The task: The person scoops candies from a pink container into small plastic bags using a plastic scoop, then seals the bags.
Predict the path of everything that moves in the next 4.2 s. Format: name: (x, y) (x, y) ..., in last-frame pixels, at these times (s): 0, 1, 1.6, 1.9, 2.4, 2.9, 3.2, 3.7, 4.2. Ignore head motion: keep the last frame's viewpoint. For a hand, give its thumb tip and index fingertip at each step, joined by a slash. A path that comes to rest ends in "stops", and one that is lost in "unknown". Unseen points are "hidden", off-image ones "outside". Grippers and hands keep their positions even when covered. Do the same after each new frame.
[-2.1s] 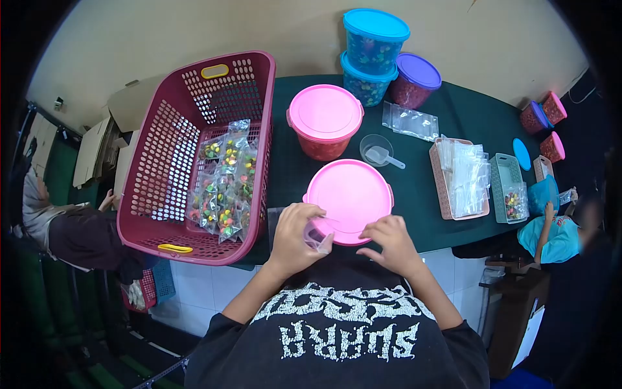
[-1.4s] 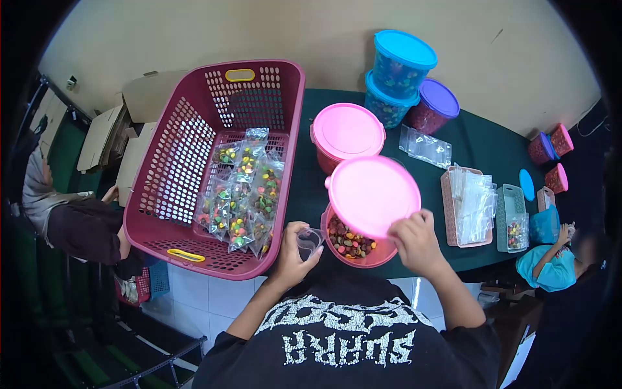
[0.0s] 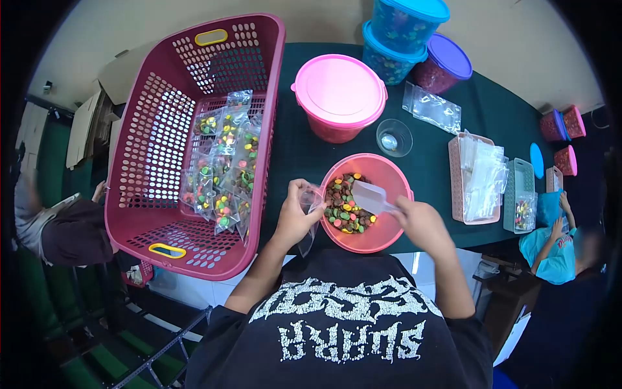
pink candy container: (366, 203) (376, 220) (359, 208) stops
translucent plastic scoop: (375, 200) (359, 229) (382, 223) (389, 223) (387, 239) (380, 244) (375, 244) (377, 235) (387, 232)
small clear zip bag: (308, 216) (335, 223) (302, 228) (301, 224) (295, 237) (293, 234) (292, 233) (301, 226) (313, 227)
left hand: (322, 205)/(309, 186) (343, 228)/(337, 203) (320, 227)/(306, 202) (319, 225)/(309, 197) (340, 247)/(346, 208) (346, 254)/(362, 211) (347, 253)/(368, 216) (345, 246)/(355, 208) (351, 243)/(359, 204)
right hand: (394, 214)/(398, 207) (364, 236)/(365, 233) (399, 217)/(398, 233) (411, 218)/(414, 230) (409, 225)/(421, 232) (399, 228)/(411, 233) (391, 227)/(403, 232) (399, 217)/(410, 224) (412, 212)/(426, 220)

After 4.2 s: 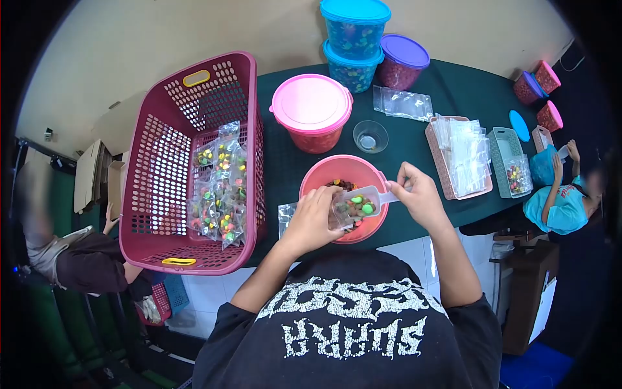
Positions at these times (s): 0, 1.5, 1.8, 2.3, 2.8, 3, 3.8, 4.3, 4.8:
pink candy container: (344, 197) (344, 197) (344, 197) (354, 213) (339, 208) stops
translucent plastic scoop: (364, 202) (328, 205) (350, 205) (345, 228) (364, 204) (366, 203) (358, 206) (347, 198) (373, 207)
small clear zip bag: (303, 218) (295, 225) (298, 225) (314, 218) (294, 220) (297, 216) (311, 223) (312, 245) (303, 218)
left hand: (341, 228)/(340, 190) (308, 216)/(294, 199) (309, 216)/(297, 198) (328, 226)/(317, 198) (308, 223)/(294, 200) (308, 220)/(293, 196) (335, 234)/(329, 194) (330, 240)/(348, 203) (334, 227)/(330, 188)
right hand: (386, 184)/(402, 189) (351, 205)/(347, 201) (373, 205)/(370, 203) (354, 230)/(352, 226) (390, 189)/(388, 193) (396, 182)/(394, 185) (392, 178)/(392, 180) (373, 146)/(375, 143) (389, 199)/(389, 197)

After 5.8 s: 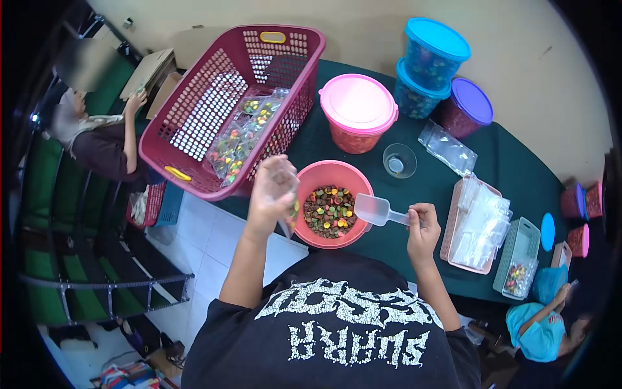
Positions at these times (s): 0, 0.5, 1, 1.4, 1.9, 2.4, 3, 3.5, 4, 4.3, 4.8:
pink candy container: (331, 204) (331, 204) (331, 204) (329, 204) (351, 205) (348, 209) (348, 210) stops
translucent plastic scoop: (380, 211) (370, 207) (336, 201) (334, 211) (335, 205) (346, 198) (346, 216) (354, 202) (359, 213) (414, 158) (405, 164)
small clear zip bag: (284, 199) (277, 215) (286, 207) (277, 204) (312, 202) (304, 209) (305, 210) (329, 220) (331, 247) (300, 238) (295, 239)
left hand: (293, 196)/(282, 155) (267, 211)/(260, 167) (301, 210)/(287, 185) (291, 197)/(276, 179) (324, 211)/(311, 183) (318, 214)/(306, 187) (319, 216)/(305, 191) (346, 229)/(336, 195) (333, 265)/(366, 220) (319, 241)/(315, 202) (314, 241)/(305, 207)
right hand: (410, 210)/(410, 209) (397, 211)/(401, 208) (345, 200)/(342, 192) (340, 206)/(338, 200) (342, 206)/(344, 203) (358, 201)/(358, 196) (368, 212)/(362, 206) (374, 193)/(375, 184) (399, 233)/(402, 226) (432, 155)/(431, 152) (418, 169)/(421, 165)

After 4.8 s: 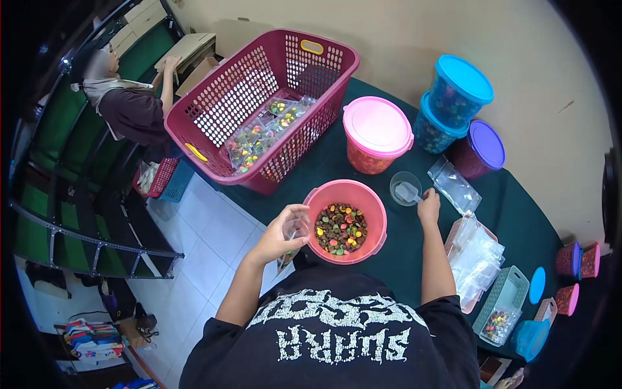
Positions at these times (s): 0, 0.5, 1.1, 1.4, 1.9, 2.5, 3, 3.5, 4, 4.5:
round pink lid: (378, 124) (378, 123) (370, 170) (358, 212) (344, 217) stops
small clear zip bag: (292, 236) (276, 211) (283, 196) (286, 197) (268, 221) (184, 134) (203, 129) (207, 138) (212, 138) (215, 137)
left hand: (309, 243)/(308, 209) (291, 218)/(293, 186) (295, 204)/(300, 172) (299, 200)/(300, 167) (283, 228)/(276, 189) (183, 185)/(180, 96) (183, 128)/(191, 94) (201, 131)/(201, 130) (206, 126)/(203, 125) (204, 119)/(202, 122)
right hand: (422, 200)/(425, 197) (372, 152)/(375, 145) (367, 215)/(370, 209) (357, 256)/(358, 250) (332, 261)/(335, 255) (220, 180)/(228, 138) (208, 130)/(215, 119) (206, 132)/(210, 131) (216, 130)/(220, 128) (227, 125)/(231, 127)

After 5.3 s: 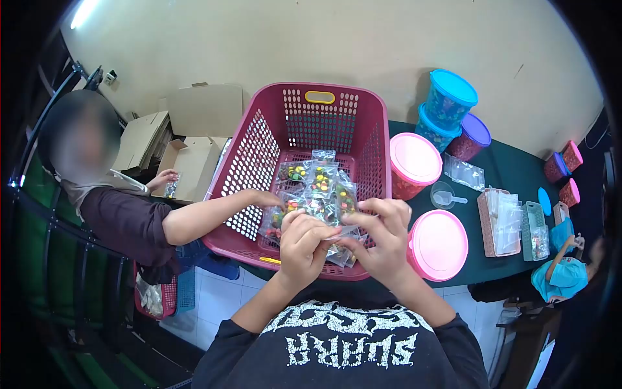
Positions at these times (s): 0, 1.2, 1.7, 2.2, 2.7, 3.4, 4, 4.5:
small clear zip bag: (341, 244) (355, 186) (331, 196) (313, 199) (324, 216) stops
left hand: (334, 235)/(334, 229) (264, 193)/(273, 174) (314, 213)/(319, 210) (308, 223)/(299, 211) (300, 207)/(281, 176) (478, 240)/(480, 230) (499, 242)/(492, 235) (498, 242)/(492, 238)
right hand: (343, 236)/(354, 220) (359, 198)/(350, 193) (337, 203)/(327, 208) (324, 211)/(320, 199) (356, 218)/(382, 176) (498, 230)/(499, 230) (515, 236)/(520, 233) (512, 239)/(516, 239)

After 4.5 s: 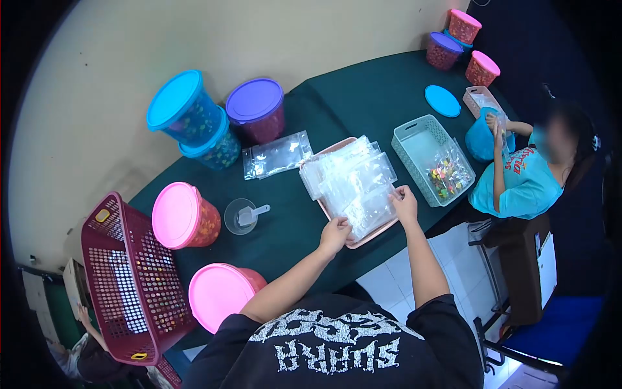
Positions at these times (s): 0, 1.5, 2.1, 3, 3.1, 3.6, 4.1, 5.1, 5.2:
round pink lid: (222, 297) (222, 297) (222, 297) (222, 297) (222, 297) (222, 297) (224, 298) (170, 208) (171, 209)
small clear zip bag: (370, 211) (388, 240) (324, 343) (248, 368) (242, 364) (237, 353) (178, 337) (190, 336) (189, 335)
left hand: (351, 226)/(345, 220) (382, 251)/(365, 231) (349, 339)/(301, 321) (267, 366)/(237, 354) (260, 361)/(231, 351) (244, 352)/(222, 344) (193, 337)/(167, 322) (201, 342)/(182, 321) (201, 341)/(181, 320)
right hand: (389, 197)/(398, 193) (385, 236)/(381, 235) (320, 344)/(332, 330) (247, 359)/(259, 357) (241, 353)/(252, 352) (248, 346)/(247, 334) (256, 328)/(249, 324) (176, 238)/(175, 235) (178, 240)/(177, 236)

